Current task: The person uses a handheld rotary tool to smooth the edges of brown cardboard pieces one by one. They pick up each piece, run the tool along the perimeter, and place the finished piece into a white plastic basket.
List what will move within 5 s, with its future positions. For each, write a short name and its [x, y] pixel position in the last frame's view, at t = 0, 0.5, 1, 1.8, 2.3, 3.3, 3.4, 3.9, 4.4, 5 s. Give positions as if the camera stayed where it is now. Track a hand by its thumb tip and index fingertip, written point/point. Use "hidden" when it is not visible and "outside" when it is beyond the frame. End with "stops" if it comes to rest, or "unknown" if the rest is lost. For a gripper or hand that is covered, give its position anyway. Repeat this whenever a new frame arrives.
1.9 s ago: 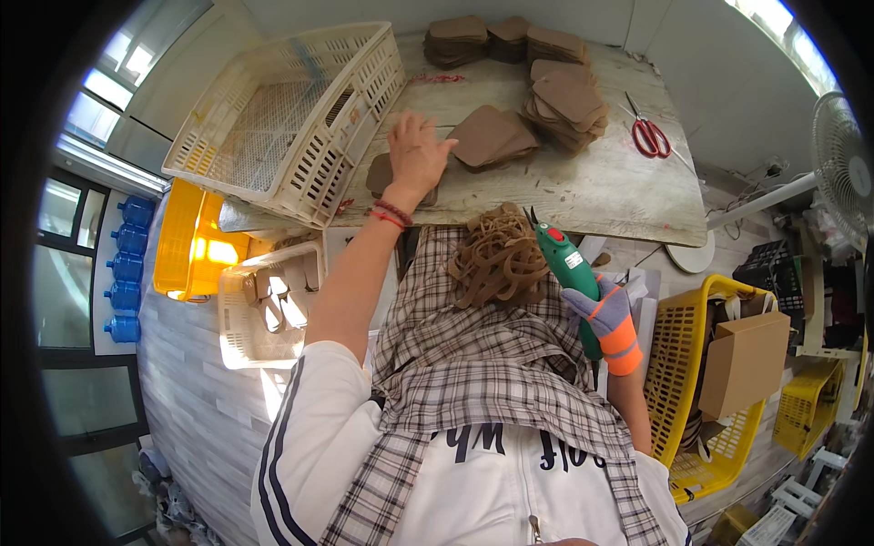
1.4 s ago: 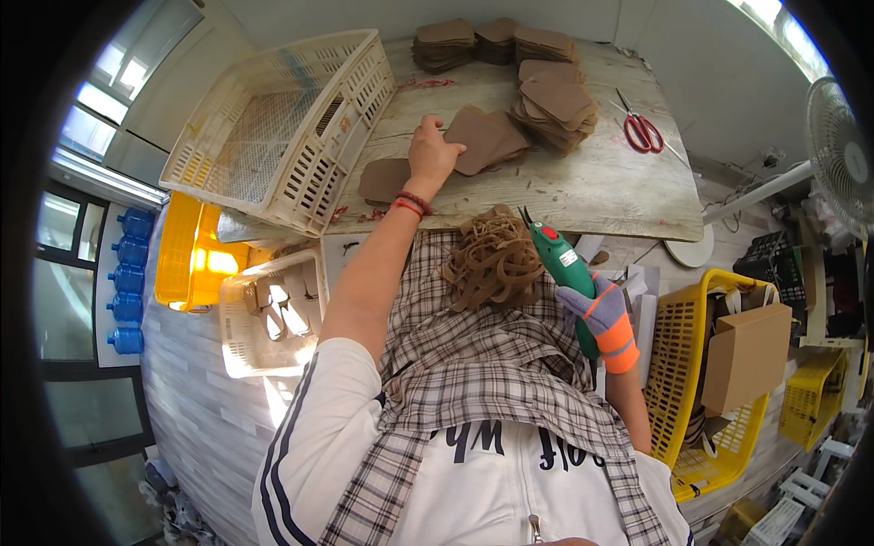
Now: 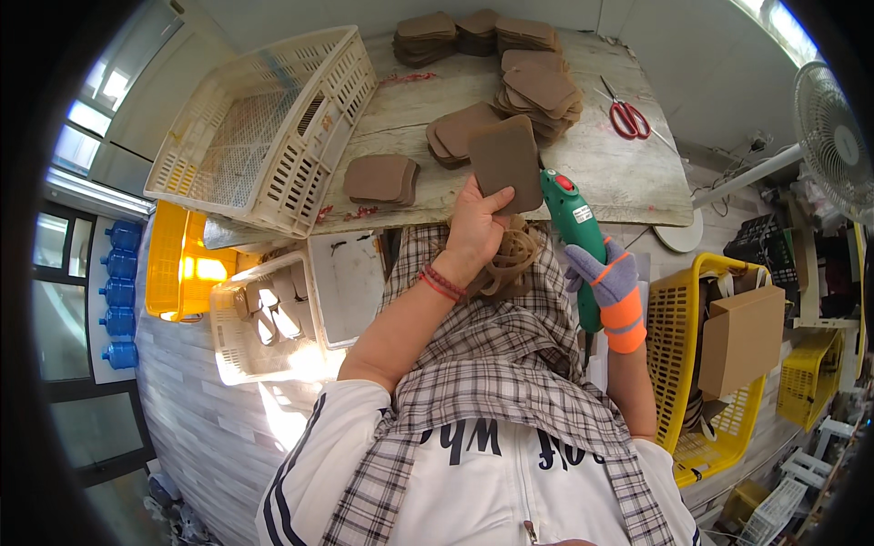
green electric cutter: [576, 229] [590, 243] [570, 259] [548, 271] [536, 270] [538, 263] [545, 267] [559, 263] [559, 260] [557, 231]
brown cardboard piece: [505, 165] [506, 192] [490, 226] [450, 232] [460, 248] [398, 190] [378, 173] stops
brown cardboard piece: [457, 128] [457, 128] [457, 128] [457, 128] [457, 128] [457, 128] [457, 128] [457, 128] [481, 124] [434, 133]
left hand: [512, 187]/[506, 162] [497, 215]/[500, 183] [476, 239]/[494, 212] [446, 211]/[445, 197] [457, 230]/[463, 201] [387, 171]/[388, 148] [365, 160]/[361, 145] [463, 137]/[449, 120] [464, 138]/[446, 119] [457, 145]/[443, 132]
right hand: [567, 249]/[575, 243] [579, 265]/[587, 256] [564, 286]/[572, 270] [547, 297]/[554, 281] [534, 297]/[544, 284] [534, 290]/[543, 273] [539, 290]/[548, 275] [550, 286]/[561, 272] [552, 282]/[560, 270] [547, 251]/[556, 244]

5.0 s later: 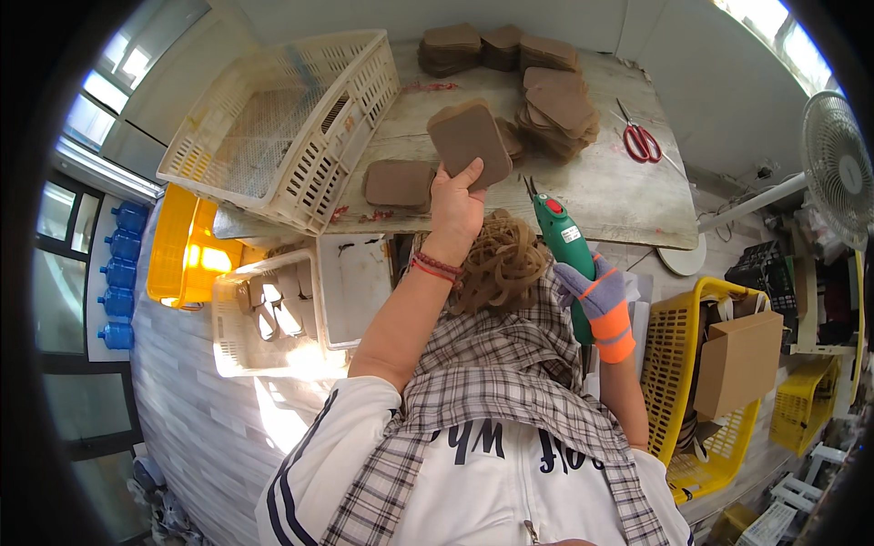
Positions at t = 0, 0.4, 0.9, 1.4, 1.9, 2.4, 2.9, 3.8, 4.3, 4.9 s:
green electric cutter: [568, 247] [571, 248] [584, 241] [592, 268] [571, 275] [566, 282] [554, 288] [531, 275] [557, 277] [564, 272]
brown cardboard piece: [471, 145] [487, 156] [516, 187] [508, 208] [501, 243] [476, 244] [470, 249] [454, 264] [389, 180] [389, 180]
left hand: [477, 158]/[464, 143] [495, 169]/[483, 154] [523, 207]/[517, 187] [496, 227]/[502, 194] [487, 256]/[499, 229] [464, 237]/[465, 223] [467, 233]/[468, 222] [452, 239]/[456, 220] [443, 149]/[434, 123] [460, 148]/[445, 141]
right hand: [558, 266]/[566, 260] [559, 267]/[568, 262] [570, 260]/[579, 255] [583, 292]/[590, 280] [562, 301]/[573, 285] [562, 306]/[568, 293] [554, 314]/[563, 299] [526, 299]/[532, 282] [549, 297]/[559, 285] [556, 290]/[564, 279]

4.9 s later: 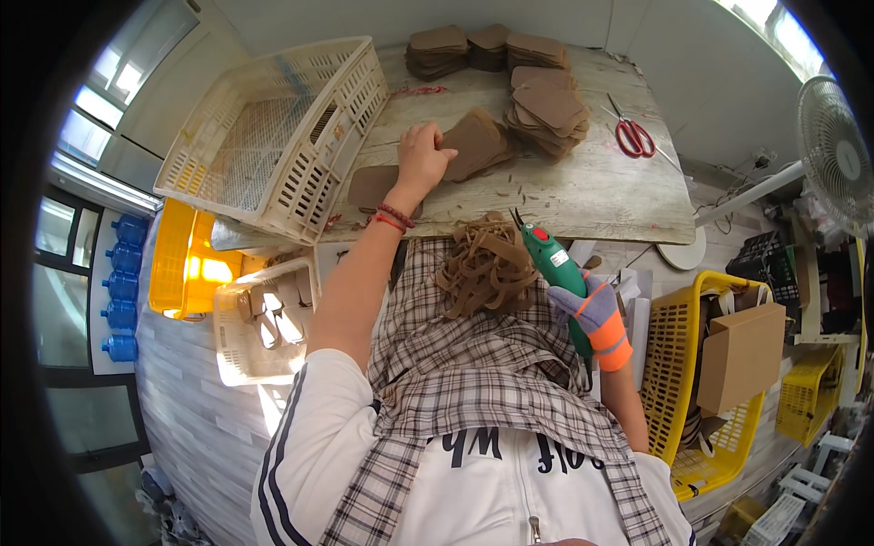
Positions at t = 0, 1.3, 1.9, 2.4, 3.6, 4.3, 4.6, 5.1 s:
green electric cutter: [559, 272] [573, 276] [573, 276] [577, 266] [587, 249] [579, 284] [569, 277] [557, 286]
brown cardboard piece: [470, 142] [492, 196] [497, 200] [471, 166] [522, 200] [500, 242] [494, 261] [463, 251]
left hand: [451, 151]/[435, 144] [481, 212]/[474, 183] [481, 216]/[467, 191] [465, 174]/[455, 166] [527, 222]/[516, 189] [482, 257]/[500, 226] [482, 271]/[502, 241] [458, 234]/[453, 220]
right hand: [551, 291]/[559, 279] [562, 291]/[571, 287] [563, 291]/[573, 289] [565, 282]/[574, 274] [578, 268]/[582, 269] [573, 310]/[581, 295] [562, 304]/[572, 290] [556, 312]/[562, 298]

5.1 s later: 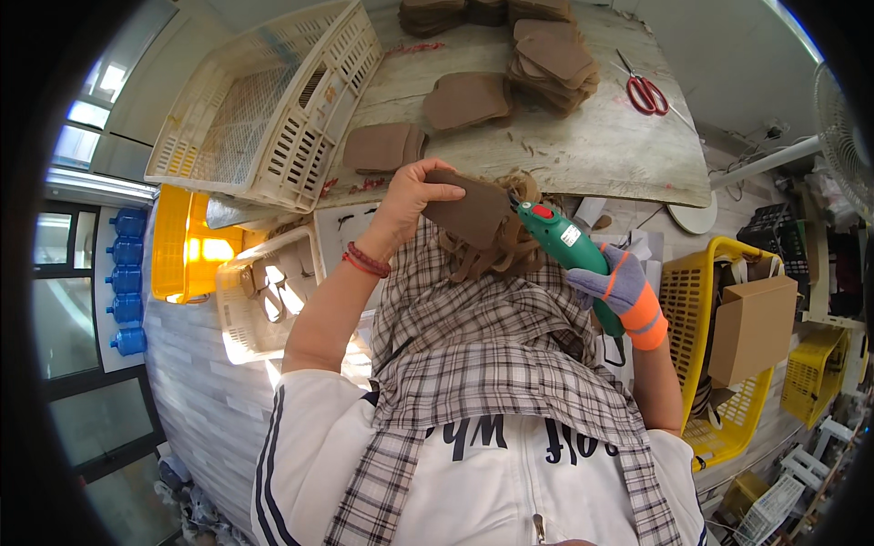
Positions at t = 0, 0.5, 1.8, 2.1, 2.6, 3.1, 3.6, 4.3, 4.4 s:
green electric cutter: [569, 247] [557, 252] [572, 246] [577, 247] [579, 242] [592, 222] [598, 217] [615, 231] [610, 241]
brown cardboard piece: [467, 209] [477, 233] [366, 143] stops
brown cardboard piece: [463, 101] [463, 101] [463, 101] [468, 98] [475, 102] [506, 116] [527, 126] [523, 165] [517, 173]
left hand: [462, 193]/[456, 178] [480, 219]/[488, 187] [397, 112]/[390, 88] [450, 113]/[436, 87] [463, 116]/[450, 111] [513, 136]/[502, 120] [532, 150]/[522, 132] [509, 186]/[513, 161] [498, 192]/[507, 169]
right hand: [570, 275]/[575, 261] [555, 278]/[565, 261] [566, 270]/[577, 254] [568, 269]/[578, 257] [570, 262]/[578, 253] [579, 243]/[587, 233] [583, 238]/[592, 231] [603, 256]/[612, 242] [600, 268]/[608, 251]

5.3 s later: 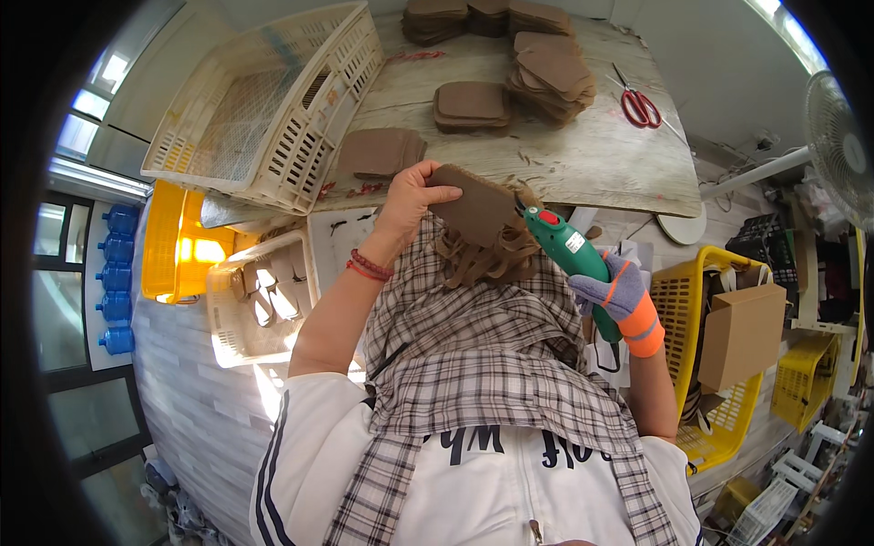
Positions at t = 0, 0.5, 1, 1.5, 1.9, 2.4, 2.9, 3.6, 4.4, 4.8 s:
green electric cutter: [574, 254] [561, 259] [545, 257] [555, 245] [567, 248] [570, 250] [569, 246] [581, 230] [602, 219] [602, 250]
brown cardboard piece: [472, 205] [469, 214] [478, 242] [373, 147] stops
brown cardboard piece: [471, 100] [471, 100] [471, 100] [471, 100] [471, 100] [489, 102] [499, 137] [509, 122] [537, 166] [518, 182]
left hand: [457, 191]/[458, 176] [460, 197]/[463, 183] [476, 226]/[479, 215] [361, 136]/[359, 124] [442, 99]/[452, 75] [451, 110]/[449, 97] [470, 139]/[460, 131] [509, 147]/[497, 129] [530, 191]/[525, 162] [497, 198]/[507, 172]
right hand: [570, 281]/[576, 268] [558, 288]/[567, 267] [542, 286]/[553, 267] [548, 272]/[558, 253] [558, 271]/[568, 258] [560, 272]/[571, 261] [559, 264]/[569, 255] [570, 251]/[576, 242] [591, 239]/[597, 233] [593, 276]/[602, 259]

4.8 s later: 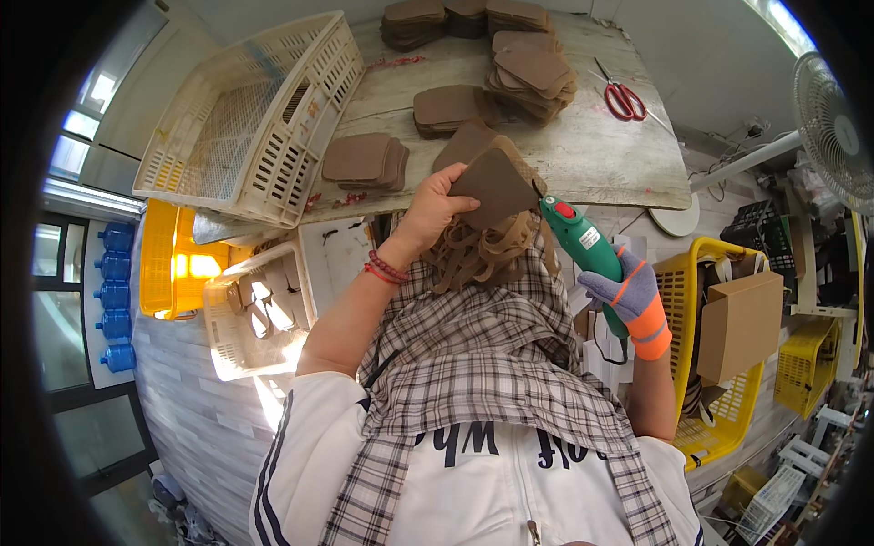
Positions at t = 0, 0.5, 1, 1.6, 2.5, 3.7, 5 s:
green electric cutter: [589, 248] [572, 248] [557, 263] [543, 269] [520, 259] [564, 239] [583, 227]
brown cardboard piece: [494, 186] [494, 222] [454, 220] [456, 239] [460, 269] [354, 152] [354, 152]
brown cardboard piece: [466, 147] [466, 147] [466, 147] [466, 147] [466, 147] [454, 126] [501, 183]
left hand: [479, 201]/[488, 175] [477, 235]/[492, 209] [446, 204]/[446, 188] [452, 222]/[458, 202] [456, 243]/[473, 185] [460, 141]/[448, 131] [495, 204]/[498, 175]
right hand: [580, 276]/[590, 257] [562, 277]/[573, 258] [556, 293]/[563, 275] [542, 296]/[550, 280] [524, 288]/[530, 268] [554, 260]/[562, 254] [571, 251]/[580, 241]

